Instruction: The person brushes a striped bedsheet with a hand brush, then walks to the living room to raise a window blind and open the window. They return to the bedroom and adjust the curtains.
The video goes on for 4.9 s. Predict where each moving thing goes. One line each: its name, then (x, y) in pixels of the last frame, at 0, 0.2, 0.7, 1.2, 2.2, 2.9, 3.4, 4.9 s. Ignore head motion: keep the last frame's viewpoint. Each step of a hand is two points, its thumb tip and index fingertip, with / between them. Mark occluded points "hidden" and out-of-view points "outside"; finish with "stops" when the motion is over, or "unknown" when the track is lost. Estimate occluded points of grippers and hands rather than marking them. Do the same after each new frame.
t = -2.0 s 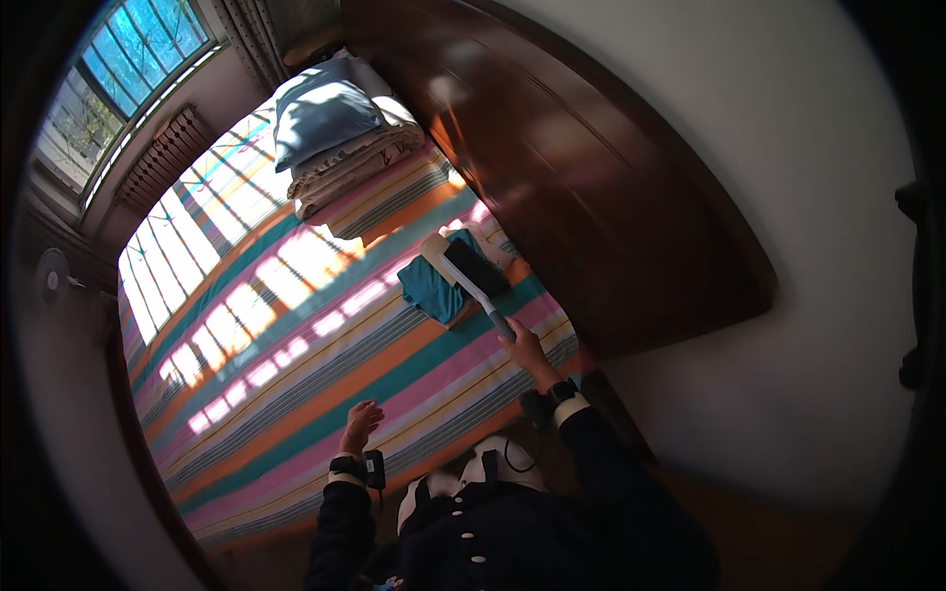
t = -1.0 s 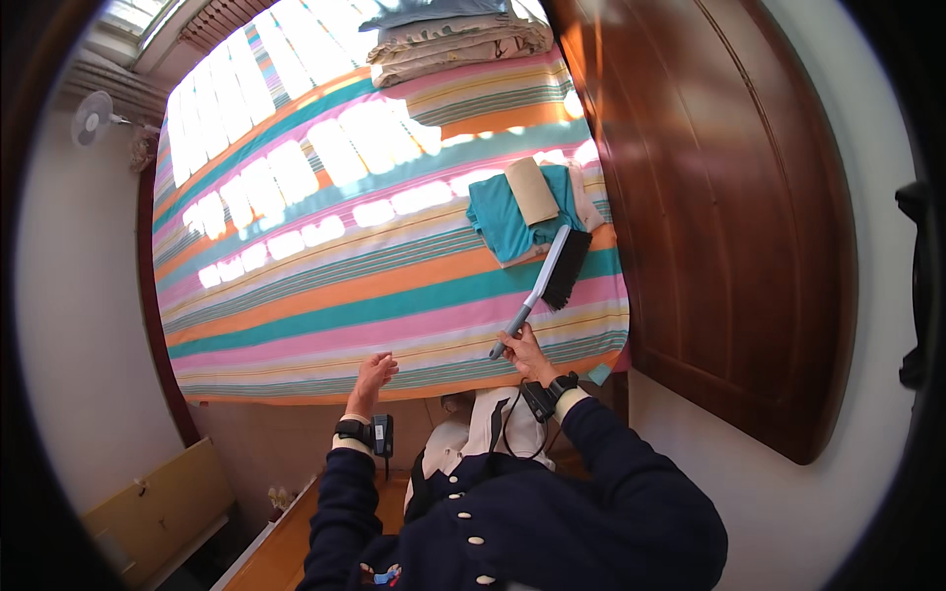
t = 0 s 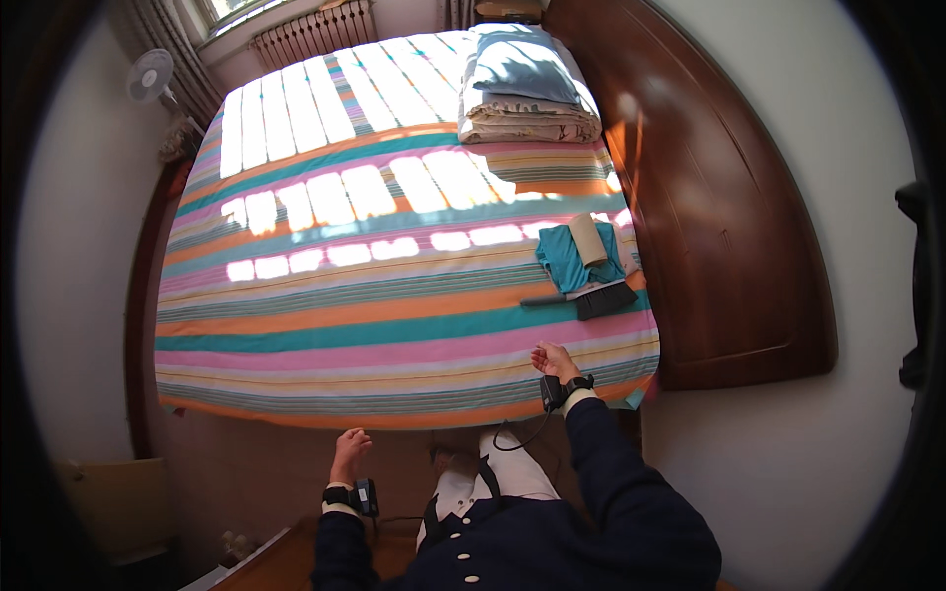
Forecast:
hand brush with grey handle and black bristles: (588, 298) (588, 298) (584, 302) (505, 296) (177, 349) (135, 349) (123, 320) (173, 135)
left hand: (361, 429)/(364, 427) (360, 435)/(363, 432) (369, 432)/(371, 430) (313, 449)/(316, 444) (165, 445)/(171, 442) (120, 405)/(125, 403) (101, 361)/(106, 361) (155, 145)/(158, 146)
right hand: (541, 339)/(537, 346) (542, 322)/(536, 331) (539, 303)/(538, 308) (476, 351)/(481, 347) (211, 384)/(216, 382) (144, 364)/(148, 365) (129, 329)/(132, 331) (170, 147)/(174, 147)

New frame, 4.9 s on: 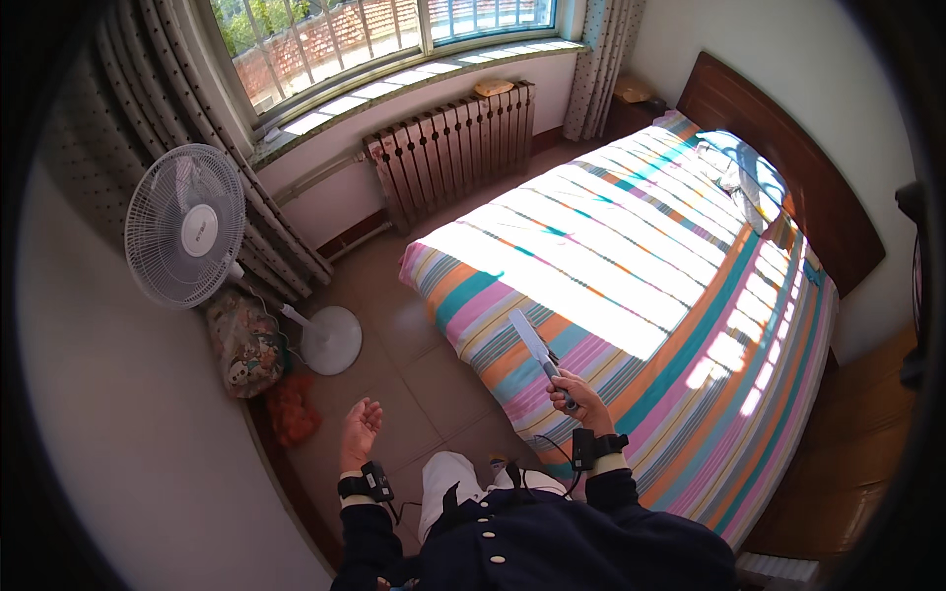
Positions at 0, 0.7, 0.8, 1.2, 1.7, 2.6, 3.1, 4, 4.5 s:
hand brush with grey handle and black bristles: (538, 352) (478, 215) (477, 197) (493, 157) (539, 129) (628, 106) (662, 119) (700, 138) (670, 120)
left hand: (359, 403)/(367, 400) (370, 187)/(376, 189) (370, 172)/(376, 176) (402, 137)/(407, 142) (488, 103)/(494, 111) (584, 78)/(586, 84) (639, 83)/(640, 89) (671, 124)/(669, 125) (672, 111)/(674, 113)
right hand: (554, 377)/(548, 373) (480, 229)/(480, 236) (478, 211)/(477, 218) (493, 170)/(489, 176) (532, 136)/(529, 139) (622, 112)/(621, 113) (653, 120)/(652, 122) (689, 132)/(691, 139) (676, 119)/(677, 125)

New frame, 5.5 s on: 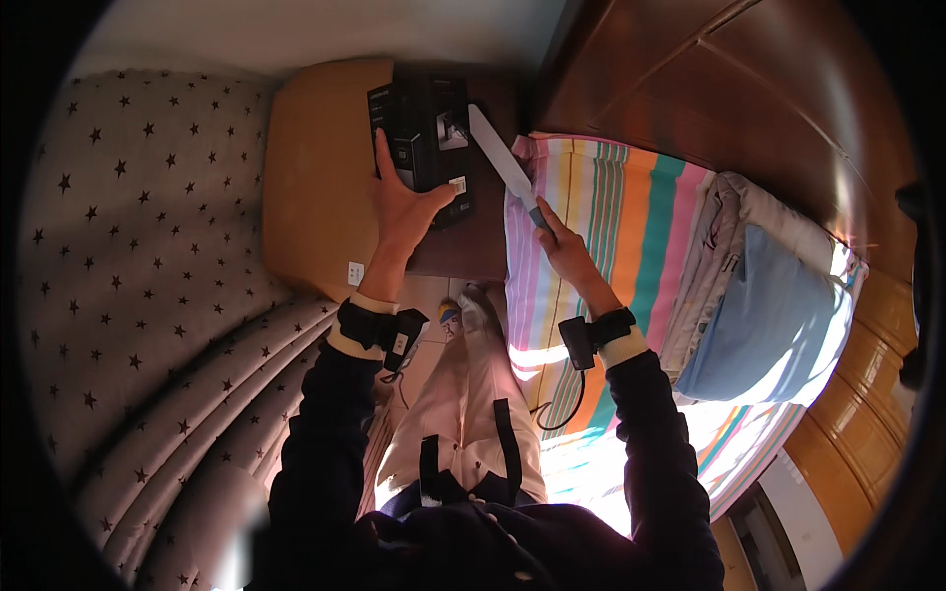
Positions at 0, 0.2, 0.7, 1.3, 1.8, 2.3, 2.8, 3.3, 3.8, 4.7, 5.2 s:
hand brush with grey handle and black bristles: (507, 165) (469, 301) (488, 301) (514, 308) (312, 114) (335, 272) (381, 258) (350, 185) (577, 227) (636, 275) hidden
small black product box: (424, 148) (395, 143) (459, 166) (469, 183) (467, 180) (467, 180) (467, 180) (467, 180) (467, 180) hidden hidden
left hand: (452, 187)/(384, 135) (416, 182)/(352, 126) (477, 202)/(416, 144) (473, 203)/(452, 165) (333, 328)/(295, 317) (306, 342)/(284, 333) (410, 314)/(415, 305) (365, 241)/(360, 239) (541, 277)/(532, 272) (581, 303)/(572, 304) (569, 514)/(573, 509)
right hand: (537, 236)/(541, 200) (538, 331)/(527, 300) (529, 363)/(526, 334) (580, 366)/(574, 334) (369, 153)/(361, 121) (417, 311)/(399, 278) (425, 350)/(428, 307) (508, 344)/(512, 322) (545, 409)/(553, 393) (537, 535)/(531, 525) (444, 577)/(441, 569)

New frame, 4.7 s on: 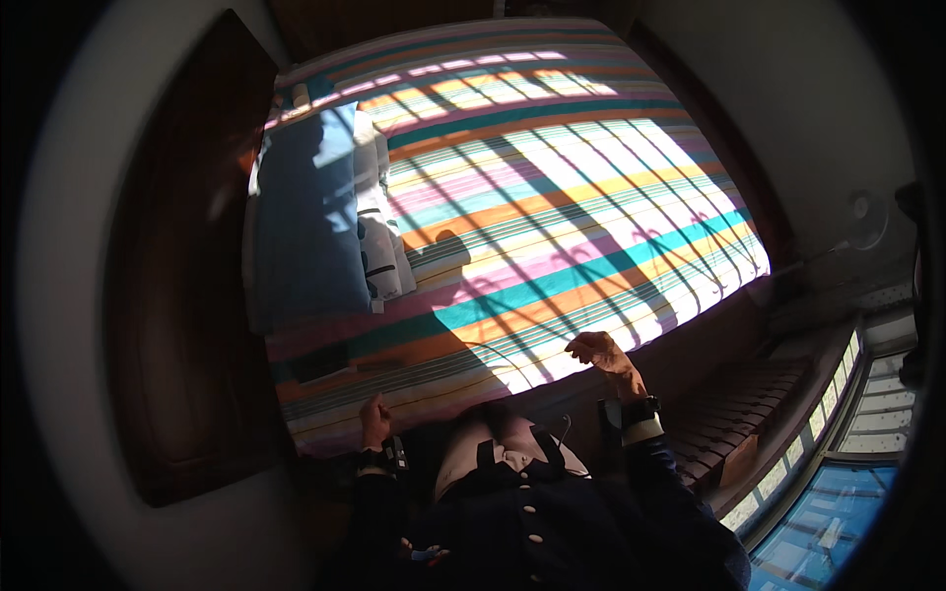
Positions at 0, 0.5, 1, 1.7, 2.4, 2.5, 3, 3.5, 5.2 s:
left hand: (373, 394)/(373, 402) (557, 303)/(544, 306) (709, 322)/(701, 327) (781, 279)/(777, 281) (795, 245)/(797, 249) (792, 240)/(794, 242) (804, 218)/(804, 220) (784, 185)/(785, 189) (662, 19)/(666, 23)
right hand: (572, 344)/(569, 351) (693, 396)/(680, 406) (754, 428)/(742, 436) (804, 384)/(799, 387) (847, 314)/(842, 318) (845, 309)/(841, 312) (851, 312)/(849, 313) (834, 250)/(834, 253) (712, 29)/(712, 31)

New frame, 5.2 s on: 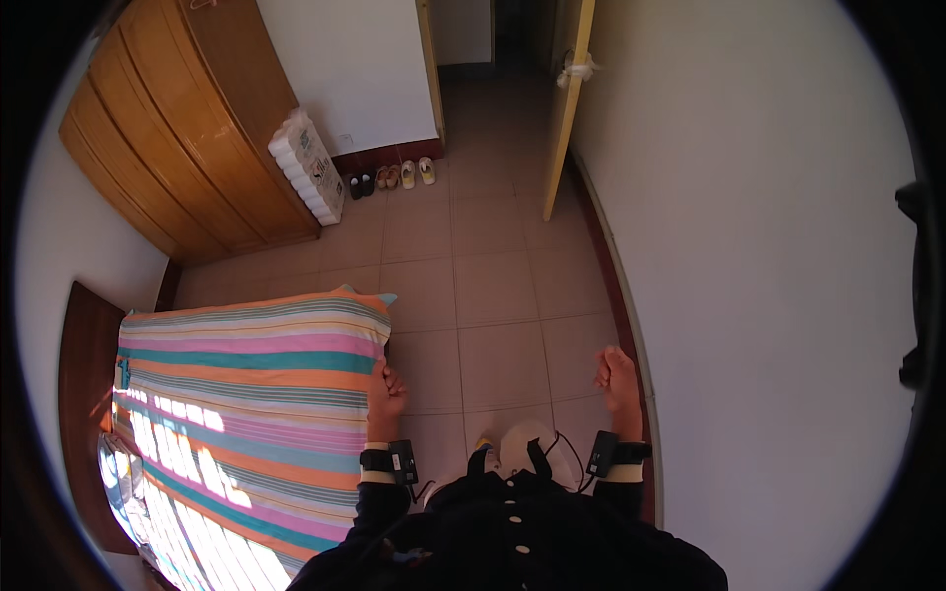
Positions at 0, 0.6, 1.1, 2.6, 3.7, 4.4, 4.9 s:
left hand: (377, 357)/(382, 374) (390, 184)/(390, 183) (425, 93)/(424, 97) (507, 14)/(514, 13) (620, 16)/(623, 16) (627, 17)/(631, 16) (645, 15)/(647, 15)
right hand: (612, 350)/(603, 363) (566, 147)/(562, 154) (535, 79)/(532, 84) (558, 20)/(554, 22) (650, 32)/(646, 32) (672, 29)/(669, 30) (681, 31)/(679, 31)

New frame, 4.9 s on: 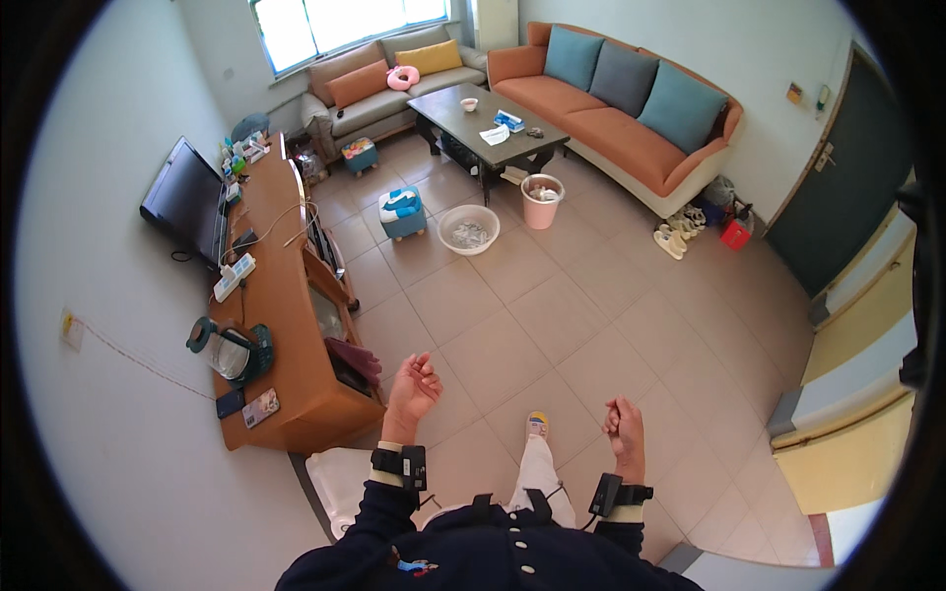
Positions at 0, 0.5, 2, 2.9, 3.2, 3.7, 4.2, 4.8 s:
left hand: (416, 356)/(425, 357) (381, 269)/(384, 277) (317, 125)/(318, 122) (340, 77)/(342, 75) (357, 66)/(358, 65) (377, 49)/(374, 50) (399, 41)/(398, 41) (432, 30)/(434, 30)
right hand: (621, 394)/(610, 405) (540, 229)/(536, 240) (378, 90)/(375, 96) (390, 60)/(386, 63) (402, 54)/(398, 57) (417, 42)/(414, 45) (440, 31)/(437, 34) (466, 27)/(462, 29)

